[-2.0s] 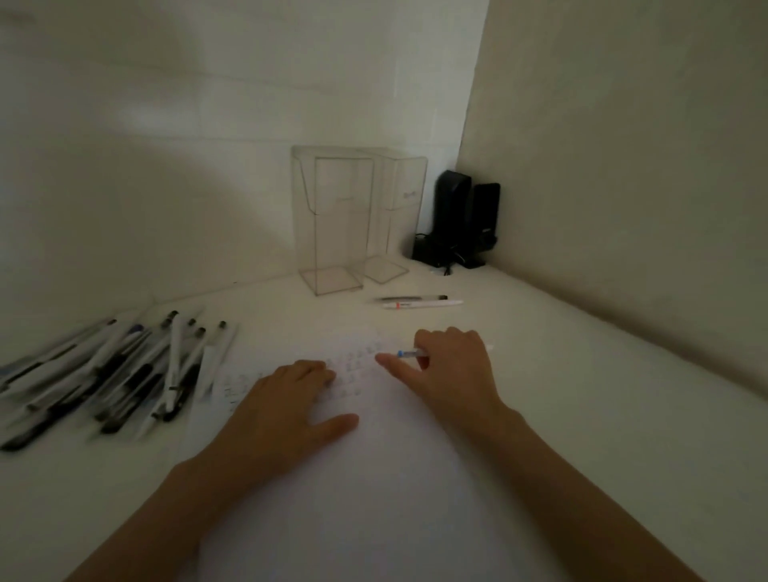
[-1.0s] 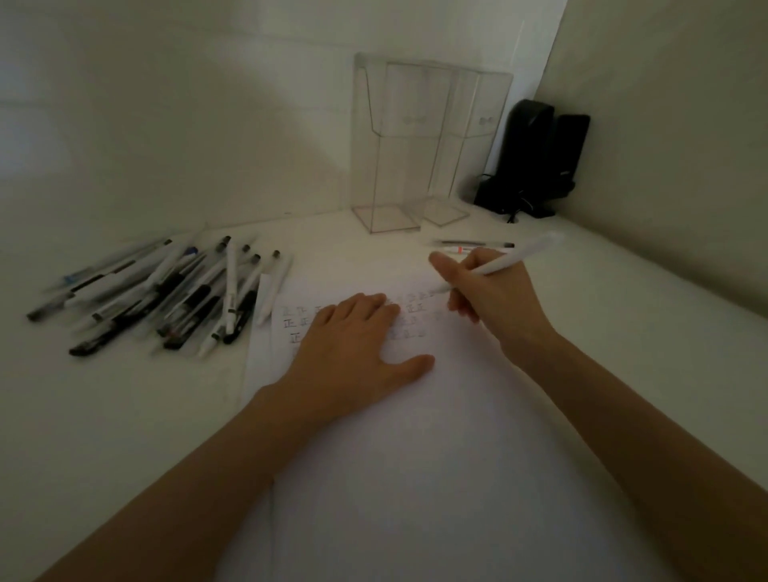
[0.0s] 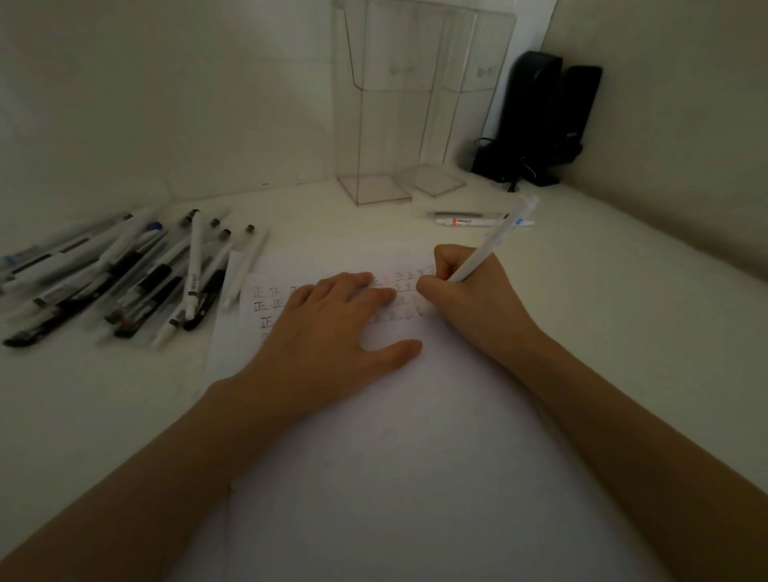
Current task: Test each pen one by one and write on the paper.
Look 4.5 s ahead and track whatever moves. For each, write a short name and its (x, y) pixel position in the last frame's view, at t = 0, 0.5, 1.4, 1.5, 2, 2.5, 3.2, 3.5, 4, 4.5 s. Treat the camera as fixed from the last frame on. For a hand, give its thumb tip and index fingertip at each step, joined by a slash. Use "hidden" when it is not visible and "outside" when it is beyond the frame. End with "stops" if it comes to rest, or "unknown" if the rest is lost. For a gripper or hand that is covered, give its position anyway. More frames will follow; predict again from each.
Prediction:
white pen with blue label: (482, 252) (481, 253) (406, 282) (421, 280) (414, 293) (336, 264) stops
white pen with red label: (482, 222) (482, 222) (482, 222) (482, 222) (482, 222) (472, 223) (547, 282) (554, 274) (543, 252) (504, 262)
left hand: (419, 344)/(401, 279) (418, 344)/(400, 278) (434, 349)/(436, 256) (435, 348)/(448, 297) (446, 374)/(432, 331) (350, 285)/(344, 266) (378, 302)/(379, 282) (425, 335)/(418, 310) (448, 379)/(455, 323) (447, 378)/(460, 320)
right hand: (421, 282)/(452, 284) (420, 282)/(446, 285) (441, 251)/(427, 235) (424, 252)/(419, 233) (411, 255)/(407, 223) (480, 222)/(468, 205) (443, 271)/(491, 280) (447, 266)/(495, 258) (500, 227)/(486, 252) (463, 266)/(480, 280)

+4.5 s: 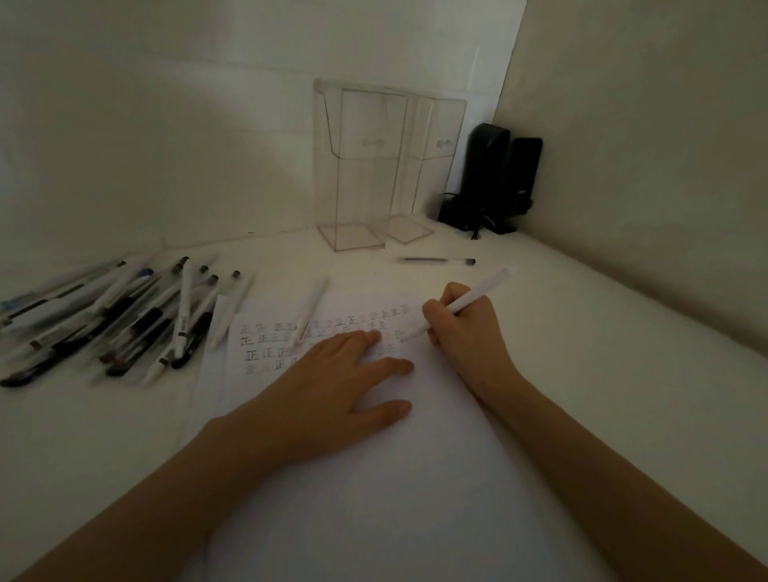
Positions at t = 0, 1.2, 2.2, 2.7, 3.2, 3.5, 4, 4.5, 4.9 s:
white pen with red label: (460, 304) (458, 305) (409, 353) (399, 340) (292, 317) (237, 305) stops
clear pen with black end: (436, 260) (436, 260) (436, 260) (436, 260) (436, 260) (436, 260) (436, 261) (415, 319) (411, 317)
left hand: (410, 406)/(423, 354) (414, 411)/(425, 355) (440, 423)/(451, 349) (417, 398)/(425, 365) (225, 325)/(233, 314) (380, 342)/(365, 331) (390, 372)/(384, 339) (381, 342)/(377, 337) (386, 336)/(380, 339)
right hand: (426, 307)/(440, 319) (425, 308)/(445, 320) (401, 301)/(393, 291) (390, 308)/(390, 283) (391, 314)/(386, 284) (437, 274)/(423, 261) (436, 257)/(441, 254) (411, 325)/(407, 318) (405, 319)/(389, 313)

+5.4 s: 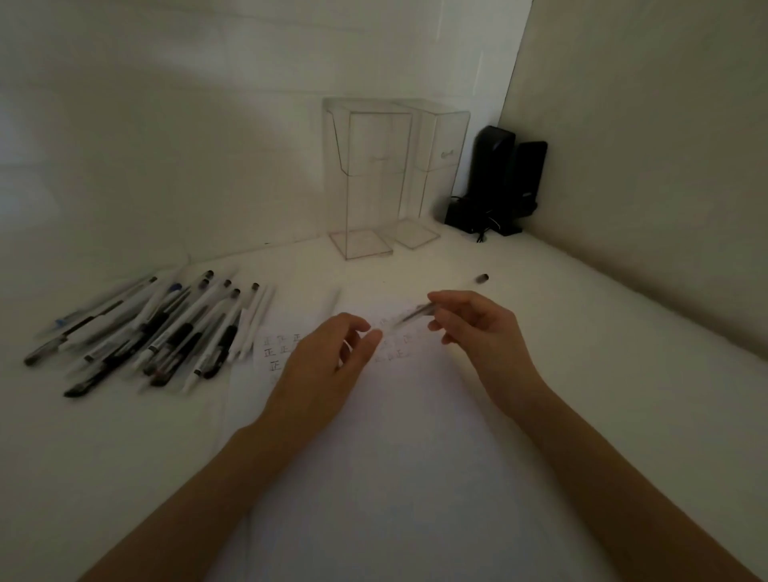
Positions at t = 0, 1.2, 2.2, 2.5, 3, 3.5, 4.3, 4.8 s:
clear pen with black end: (439, 304) (427, 331) (472, 314) (463, 313) (468, 311) (467, 314) (492, 311) (466, 327)
left hand: (379, 329)/(375, 324) (401, 348)/(390, 356) (416, 394)/(417, 368) (416, 395)/(416, 368) (417, 400)/(424, 362) (416, 401)/(425, 359) (393, 374)/(396, 334) (375, 351)/(365, 346)
right hand: (438, 313)/(428, 294) (409, 339)/(412, 340) (427, 328)/(443, 335) (421, 330)/(439, 333) (426, 328)/(441, 332) (422, 332)/(441, 335) (438, 295)/(458, 324) (432, 311)/(434, 331)

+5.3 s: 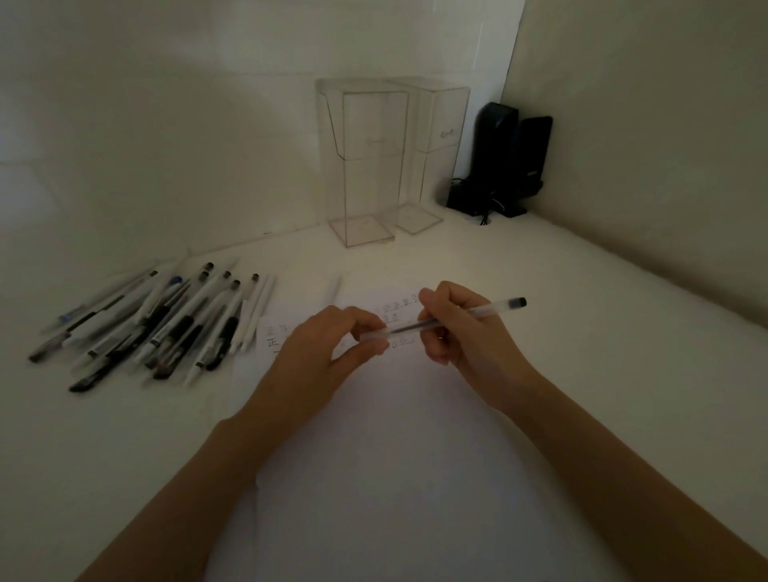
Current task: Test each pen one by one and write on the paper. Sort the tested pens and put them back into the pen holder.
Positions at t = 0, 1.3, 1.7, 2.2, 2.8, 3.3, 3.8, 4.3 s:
clear pen with black end: (449, 319) (422, 319) (508, 329) (537, 338) hidden hidden hidden (539, 354)
clear lidded pen holder: (362, 163) (362, 163) (362, 163) (362, 163) (362, 163) (365, 168) (407, 165) (419, 248)
left hand: (393, 338)/(389, 337) (219, 334)/(219, 326) (259, 321)/(250, 299) (260, 323)/(250, 312) (343, 218)/(324, 190) (358, 191)/(330, 157) (386, 196)/(360, 144) (403, 293)/(358, 226)
right hand: (423, 294)/(432, 325) (412, 316)/(409, 294) (500, 322)/(505, 322) (537, 327)/(542, 323) (390, 200)/(403, 195) (366, 177)/(393, 160) (410, 178)/(439, 149) (427, 271)/(459, 230)

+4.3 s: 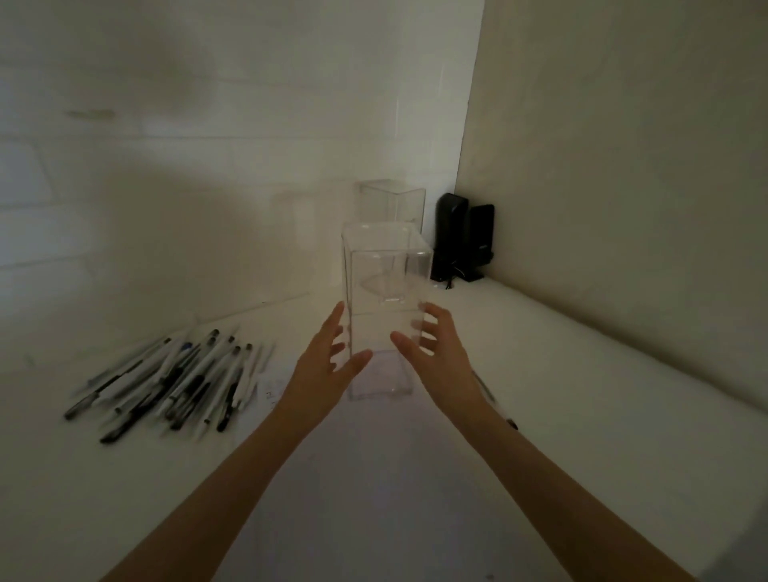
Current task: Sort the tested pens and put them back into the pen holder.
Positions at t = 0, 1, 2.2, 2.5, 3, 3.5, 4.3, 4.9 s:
white pen with blue label: (316, 368) (316, 368) (316, 368) (316, 368) (316, 368) (316, 368) (316, 368) (324, 354)
clear pen with black end: (491, 400) (491, 400) (491, 400) (491, 400) (491, 400) (491, 400) (491, 400) (477, 225)
clear lidded pen holder: (385, 314) (382, 312) (358, 273) stops
clear lidded pen holder with bow: (392, 234) (392, 234) (416, 249) (440, 272) stops
left hand: (375, 349)/(340, 299) (399, 334)/(348, 272) (370, 296)/(326, 248) (365, 289)/(307, 261) (461, 299)/(397, 270) (451, 298)/(409, 269) (442, 308)/(398, 279) (368, 345)/(372, 347)
right hand: (392, 332)/(415, 300) (393, 230)/(409, 201) (388, 257)/(447, 237) (410, 281)/(481, 260) (473, 254)/(471, 248) (480, 242)/(495, 204) (478, 343)/(492, 354) (480, 222)/(483, 229)

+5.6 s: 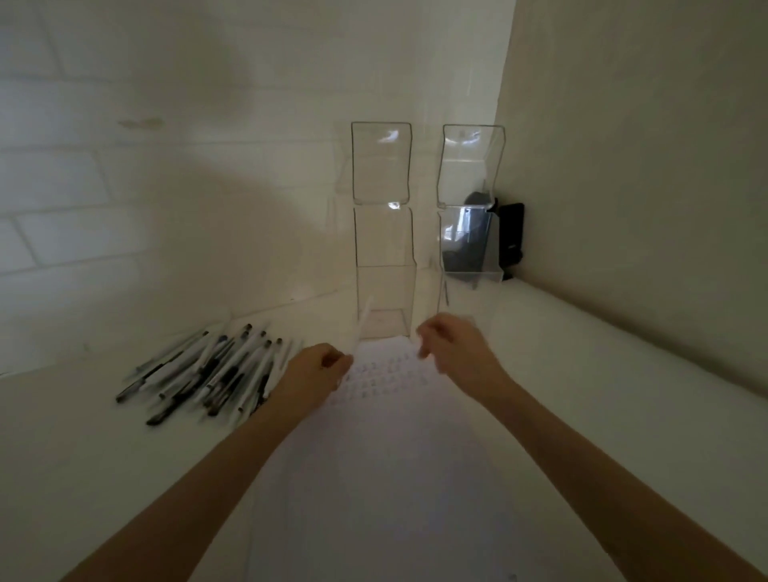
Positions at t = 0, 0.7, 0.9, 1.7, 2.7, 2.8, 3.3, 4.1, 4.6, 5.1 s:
white pen with blue label: (359, 334) (389, 233) hidden hidden hidden hidden hidden hidden hidden hidden
white pen with red label: (290, 364) (290, 364) (290, 364) (304, 337) hidden hidden hidden hidden hidden hidden
bunch of black-tipped pens: hidden hidden (216, 358) (221, 339) (361, 283) (377, 282) (492, 203) hidden hidden hidden
plain white pen: hidden hidden hidden (214, 333) (347, 277) (364, 277) (377, 197) hidden hidden hidden
bunch of black and white pens: (204, 372) (204, 372) (204, 372) (204, 372) (204, 372) (204, 372) (204, 372) (204, 372) (212, 375) (226, 372)
left hand: (348, 352)/(343, 367) (245, 369)/(231, 365) (243, 360)/(216, 344) (230, 343)/(225, 355) (363, 272)/(378, 289) (380, 270)/(397, 290) (397, 199)/(386, 207) (239, 338)/(223, 326) (222, 364)/(199, 359) (221, 364)/(212, 351)
right hand: (418, 326)/(417, 335) (375, 234)/(383, 229) (330, 283)/(325, 284) (294, 321)/(297, 339) (360, 254)/(361, 269) (376, 258)/(376, 271) (504, 185)/(504, 195) (279, 348)/(291, 359) (246, 363)/(253, 368) (260, 365)/(265, 370)

